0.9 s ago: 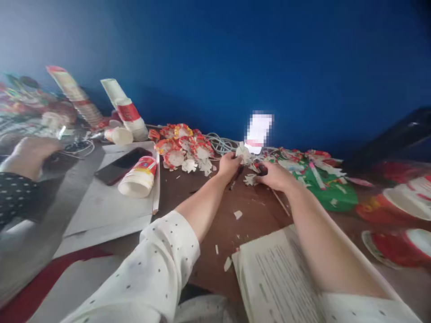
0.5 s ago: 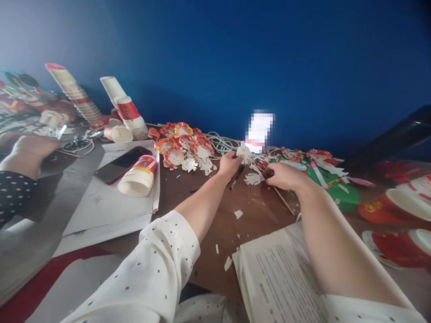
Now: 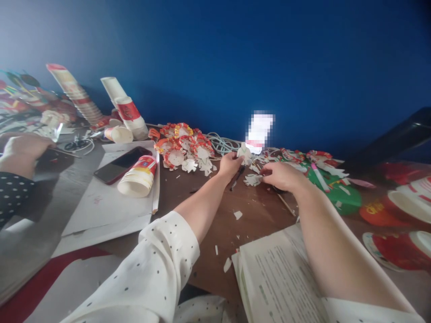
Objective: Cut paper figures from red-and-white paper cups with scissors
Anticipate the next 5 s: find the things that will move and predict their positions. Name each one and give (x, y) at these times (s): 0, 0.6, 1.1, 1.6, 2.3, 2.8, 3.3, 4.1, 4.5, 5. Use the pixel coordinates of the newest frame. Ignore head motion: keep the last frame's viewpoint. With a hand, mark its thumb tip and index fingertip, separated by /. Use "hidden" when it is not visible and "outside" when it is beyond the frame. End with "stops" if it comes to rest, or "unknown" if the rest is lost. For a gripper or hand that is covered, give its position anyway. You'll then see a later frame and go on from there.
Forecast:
white paper figure: (253, 180) (253, 180) (253, 180) (253, 180) (250, 168) (250, 170) (245, 177) (247, 183) stops

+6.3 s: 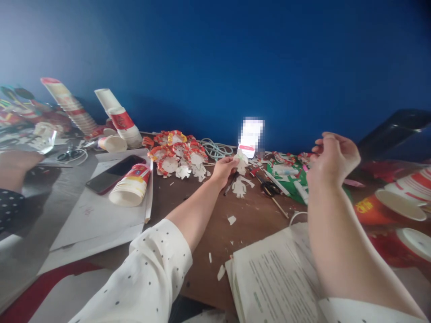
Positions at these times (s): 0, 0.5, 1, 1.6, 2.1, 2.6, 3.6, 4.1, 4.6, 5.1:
white paper figure: (241, 162) (241, 162) (241, 162) (241, 162) (250, 168) (252, 184) (252, 182) (252, 180) (249, 168) (220, 154)
left hand: (242, 159)/(238, 162) (242, 159)/(238, 161) (241, 158)/(237, 161) (242, 157)/(237, 162) (245, 164)/(244, 166) (250, 181)/(252, 181) (252, 180)/(251, 181) (250, 178)/(250, 179) (248, 164)/(245, 166) (217, 156)/(215, 150)
right hand: (326, 136)/(323, 134) (340, 138)/(341, 136) (316, 144)/(316, 143) (287, 150)/(290, 147) (274, 149)/(280, 141) unknown

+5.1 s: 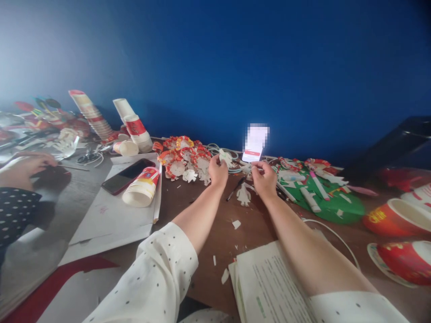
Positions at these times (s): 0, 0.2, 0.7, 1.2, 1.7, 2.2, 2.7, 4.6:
white paper figure: (226, 159) (228, 160) (233, 164) (236, 166) (238, 167) (233, 164) stops
short stack of red, yellow and white cups: (141, 187) (141, 187) (141, 187) (141, 187) (141, 187) (141, 187) (144, 187) (148, 153)
right hand: (254, 166)/(251, 164) (254, 167)/(251, 164) (250, 168)/(247, 165) (247, 170)/(244, 167) (246, 171)/(242, 168) (245, 172)/(241, 170) (244, 172)/(240, 170) (240, 172)/(237, 171)

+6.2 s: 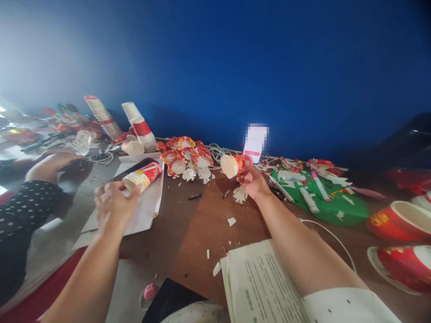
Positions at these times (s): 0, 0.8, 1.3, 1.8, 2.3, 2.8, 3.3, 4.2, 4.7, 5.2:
black-handled scissors: (276, 193) (276, 193) (276, 193) (276, 193) (265, 183) (253, 169) (260, 168) (262, 188) stops
red-and-white paper cup: (235, 165) (237, 162) (232, 154) (230, 150) (230, 150) (229, 148) (231, 148) (250, 165) (249, 166) (242, 161)
thin pink piece: (249, 161) (244, 153) (238, 145) (234, 140) (234, 140) (230, 138) (236, 138) (264, 163) (275, 163) (210, 231)
left hand: (140, 185)/(129, 184) (235, 155)/(237, 159) (226, 152)/(228, 159) (226, 156)/(226, 158) (226, 157)/(227, 158) (224, 157)/(226, 158) (229, 160)/(228, 161) (245, 172)/(244, 176) (241, 165)/(237, 172) unknown
right hand: (246, 160)/(242, 161) (244, 162)/(241, 158) (244, 161)/(245, 158) (270, 182)/(272, 186) (270, 192)/(266, 183) (249, 174)/(250, 169) (257, 170)/(259, 165) (268, 165)/(267, 164) (285, 160)/(285, 159) (230, 208)/(219, 204)

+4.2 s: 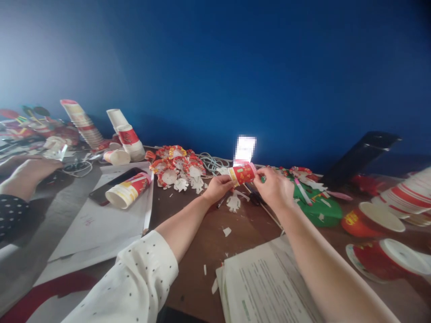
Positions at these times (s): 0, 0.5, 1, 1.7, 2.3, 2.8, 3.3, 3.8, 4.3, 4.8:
black-handled scissors: (255, 197) (255, 197) (255, 197) (249, 192) (254, 178) (258, 175) (244, 178) (242, 175) (243, 183) (249, 180)
red-and-white paper cup: (242, 174) (241, 175) (235, 170) (226, 164) (226, 164) (223, 164) (221, 165) (225, 164) (234, 170) (233, 166)
thin pink piece: (254, 171) (264, 172) (206, 244) (195, 303) stops
right hand: (258, 174)/(257, 172) (273, 169)/(273, 167) (229, 219)/(217, 215) (250, 198)/(255, 193) (252, 185)/(251, 176) (246, 179)/(244, 174) (244, 187)/(239, 182) (242, 177)/(241, 177) (239, 182)/(243, 181) (244, 176)/(251, 178)

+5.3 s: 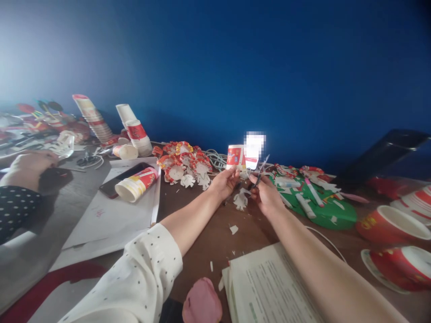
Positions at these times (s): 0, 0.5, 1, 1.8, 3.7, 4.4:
black-handled scissors: (259, 177) (244, 190) (243, 185) (244, 180) (253, 179) (255, 178)
red-and-white paper cup: (236, 159) (225, 157) (231, 159) (240, 162) hidden (242, 162)
left hand: (235, 168)/(235, 167) (224, 164)/(224, 163) unknown
right hand: (248, 176)/(252, 175) (235, 190)/(235, 191) (233, 191)/(234, 186) (237, 183)/(235, 182) (243, 176)/(250, 181) (246, 176)/(254, 181)

